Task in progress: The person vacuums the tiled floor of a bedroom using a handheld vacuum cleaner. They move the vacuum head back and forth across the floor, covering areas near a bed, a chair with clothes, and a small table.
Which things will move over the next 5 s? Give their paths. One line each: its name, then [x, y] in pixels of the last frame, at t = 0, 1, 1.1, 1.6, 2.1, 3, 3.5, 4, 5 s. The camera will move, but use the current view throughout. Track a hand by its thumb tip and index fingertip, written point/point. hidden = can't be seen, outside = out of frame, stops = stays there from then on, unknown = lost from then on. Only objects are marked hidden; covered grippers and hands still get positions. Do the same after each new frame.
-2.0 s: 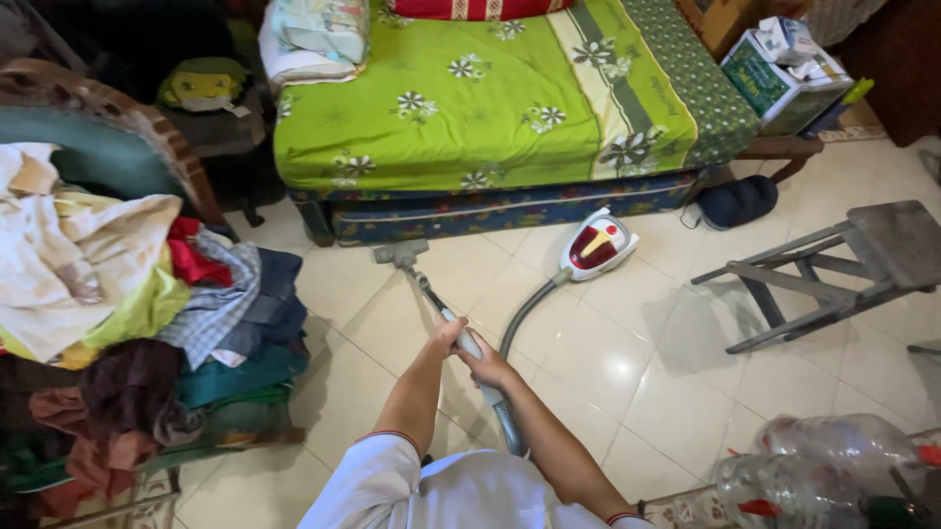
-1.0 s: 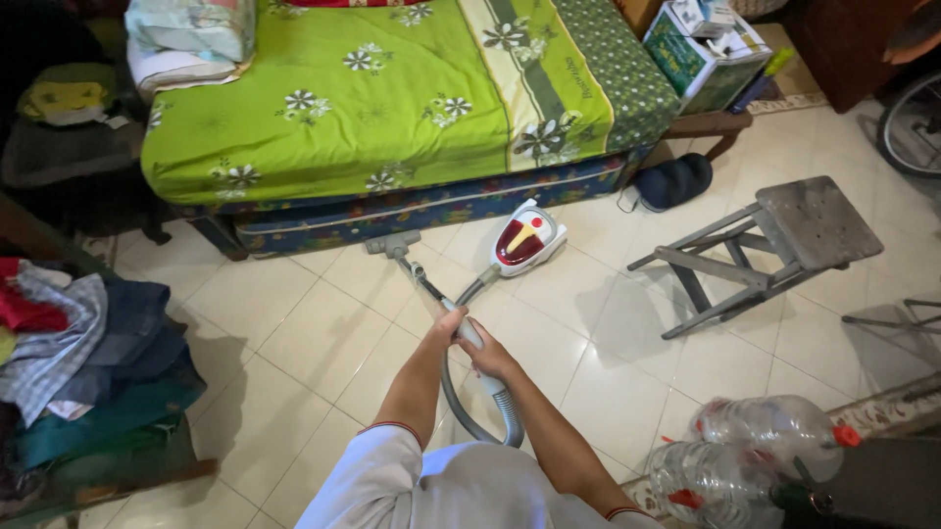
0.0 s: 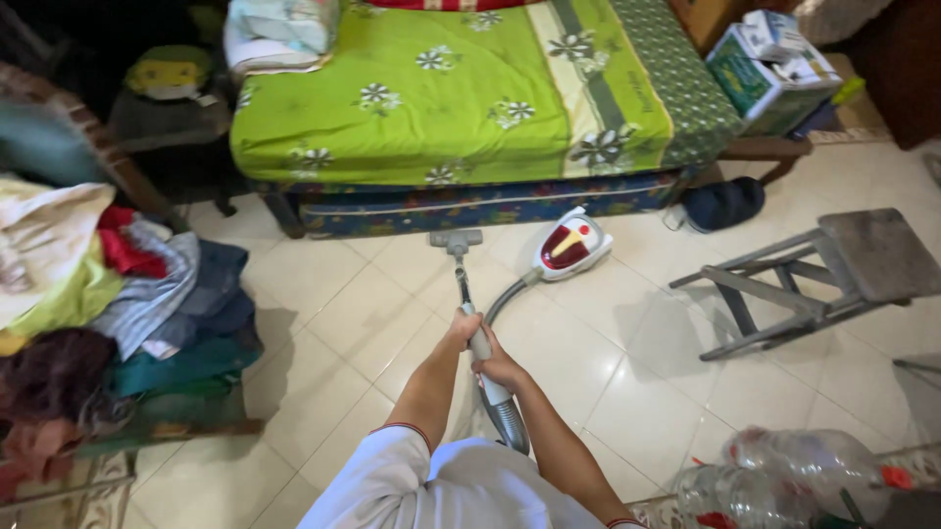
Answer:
vacuum cleaner wand with grey floor head: [466, 300] [307, 321] [295, 320] [274, 275] [269, 237] [279, 249] [308, 297] [321, 351] [385, 373]
left hand: [487, 311]/[466, 305] [333, 319]/[315, 322] [324, 316]/[305, 320] [301, 270]/[280, 282] [295, 234]/[275, 249] [297, 239]/[277, 255] [327, 285]/[303, 300] [331, 330]/[312, 348] [390, 363]/[373, 383]
right hand: [470, 368]/[477, 323] [332, 383]/[324, 332] [324, 379]/[313, 328] [317, 313]/[295, 277] [317, 266]/[295, 238] [334, 281]/[308, 254] [363, 333]/[335, 300] [384, 376]/[343, 349] [460, 369]/[405, 365]

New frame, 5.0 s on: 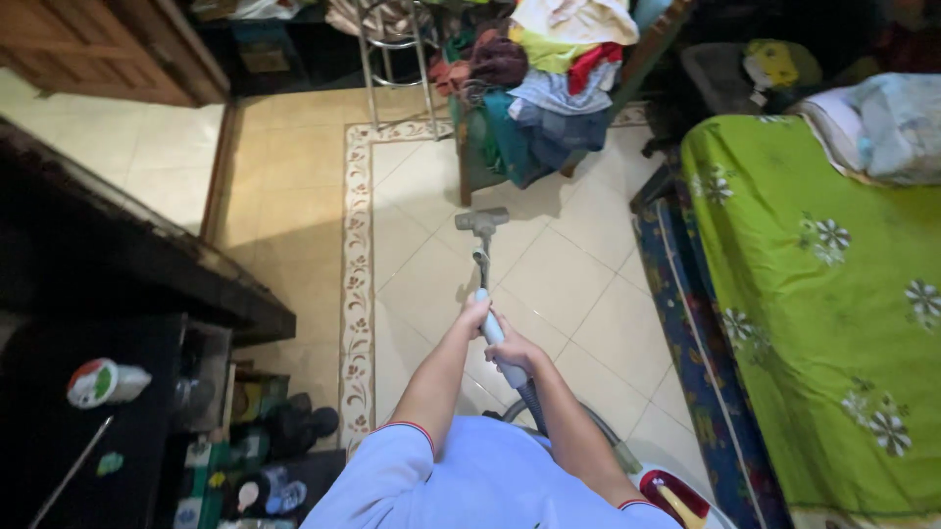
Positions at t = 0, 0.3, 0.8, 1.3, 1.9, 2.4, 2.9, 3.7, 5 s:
vacuum cleaner wand with grey floor head: [482, 291] [457, 288] [415, 246] [388, 226] [382, 164] [378, 146] [362, 175] [291, 248] [230, 162]
left hand: [493, 298]/[478, 287] [470, 289]/[453, 282] [428, 249]/[417, 245] [406, 231]/[390, 230] [402, 171]/[385, 171] [394, 153]/[380, 155] [379, 183]/[364, 187] [312, 246]/[297, 251] [252, 163]/[241, 171]
right hand: [483, 359]/[489, 307] [467, 355]/[468, 304] [421, 304]/[427, 263] [384, 266]/[399, 236] [392, 207]/[396, 178] [387, 185]/[388, 155] [370, 223]/[373, 192] [322, 300]/[307, 257] [262, 197]/[250, 166]

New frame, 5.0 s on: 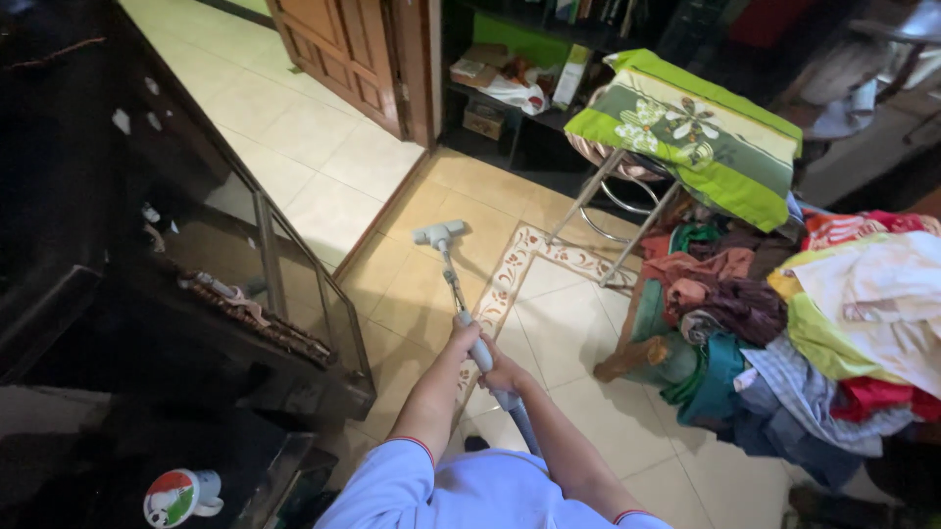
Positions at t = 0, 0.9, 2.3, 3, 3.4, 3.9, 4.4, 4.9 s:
vacuum cleaner wand with grey floor head: [460, 312] [490, 401] outside outside outside outside outside outside
left hand: [478, 318]/[459, 309] [512, 430]/[490, 397] outside outside outside outside outside outside
right hand: [477, 382]/[479, 332] [471, 493]/[499, 441] outside outside outside outside outside outside

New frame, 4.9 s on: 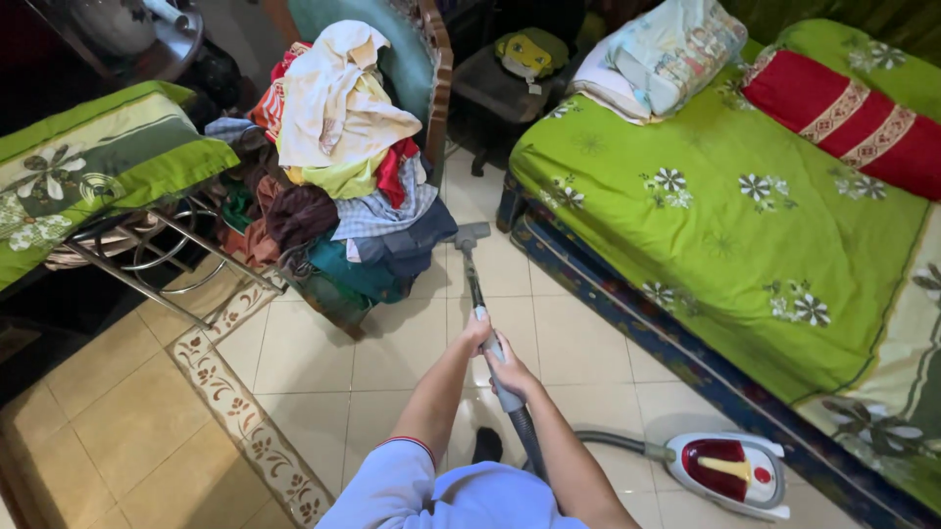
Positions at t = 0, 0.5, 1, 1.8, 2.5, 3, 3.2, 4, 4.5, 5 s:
vacuum cleaner wand with grey floor head: [479, 306] [472, 314] [452, 390] outside outside outside outside outside outside outside
left hand: [494, 312]/[479, 307] [489, 318]/[474, 316] [468, 394]/[454, 380] outside outside outside outside/[601, 496] outside/[586, 500] outside outside
right hand: [483, 350]/[492, 333] [477, 361]/[486, 342] [440, 454]/[459, 428] outside outside outside outside outside outside outside

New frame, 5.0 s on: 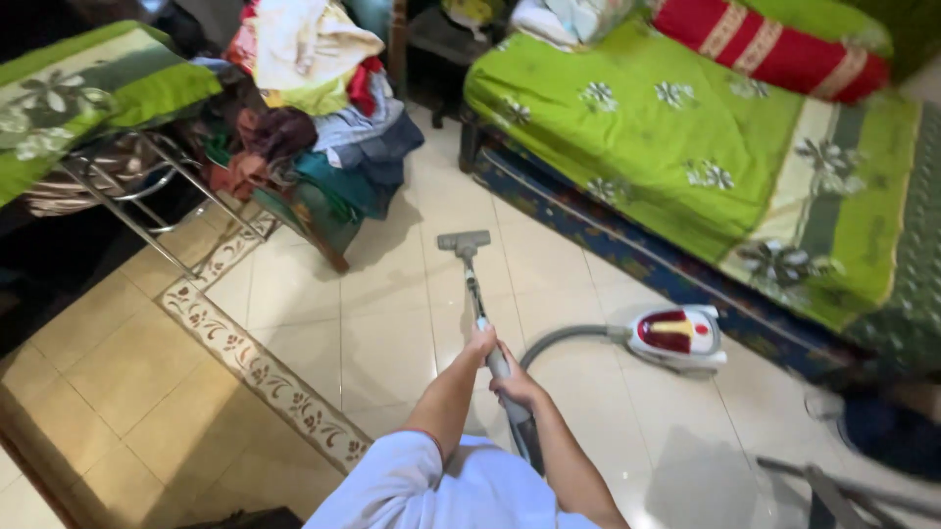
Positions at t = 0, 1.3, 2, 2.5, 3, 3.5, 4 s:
vacuum cleaner wand with grey floor head: [481, 319] [452, 172] [451, 145] [449, 169] [451, 222] [473, 268] [489, 326]
left hand: [493, 315]/[476, 313] [467, 178]/[456, 187] [457, 153]/[447, 163] [460, 178]/[450, 188] [465, 226]/[449, 232] [480, 268]/[466, 279] [500, 325]/[489, 330]
right hand: [487, 387]/[496, 341] [465, 213]/[467, 180] [468, 180]/[465, 151] [466, 209]/[461, 176] [469, 273]/[465, 232] [511, 324]/[489, 282] [554, 380]/[522, 335]

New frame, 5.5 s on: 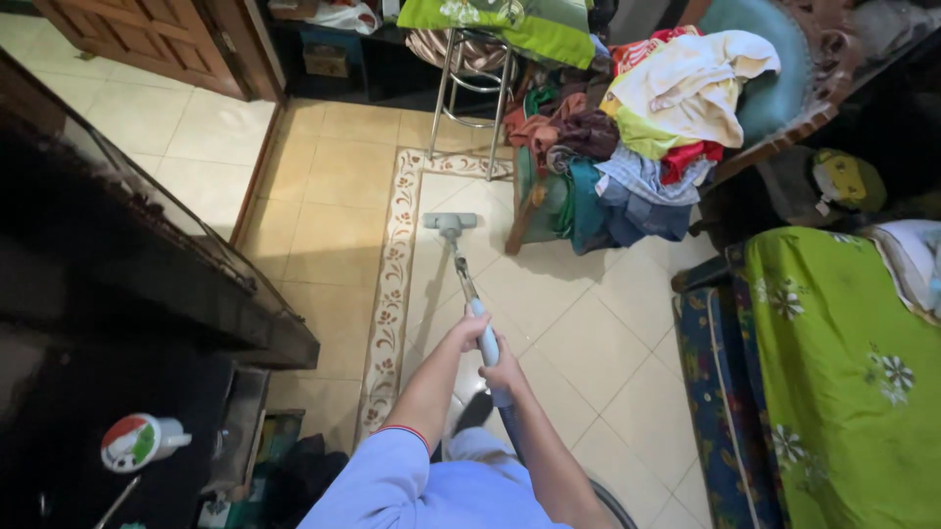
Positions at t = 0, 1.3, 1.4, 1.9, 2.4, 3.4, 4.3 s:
vacuum cleaner wand with grey floor head: [475, 301] [475, 198] [473, 201] [463, 230] [422, 267] [366, 190] [361, 168]
left hand: [493, 308]/[467, 298] [488, 206]/[467, 203] [485, 208]/[465, 205] [481, 240]/[460, 239] [435, 269]/[416, 269] [382, 194]/[364, 202] [384, 177]/[361, 183]
right hand: [475, 366]/[489, 325] [482, 253]/[489, 220] [481, 256]/[487, 223] [476, 296]/[478, 259] [448, 331]/[444, 287] [399, 247]/[390, 207] [393, 218]/[385, 180]

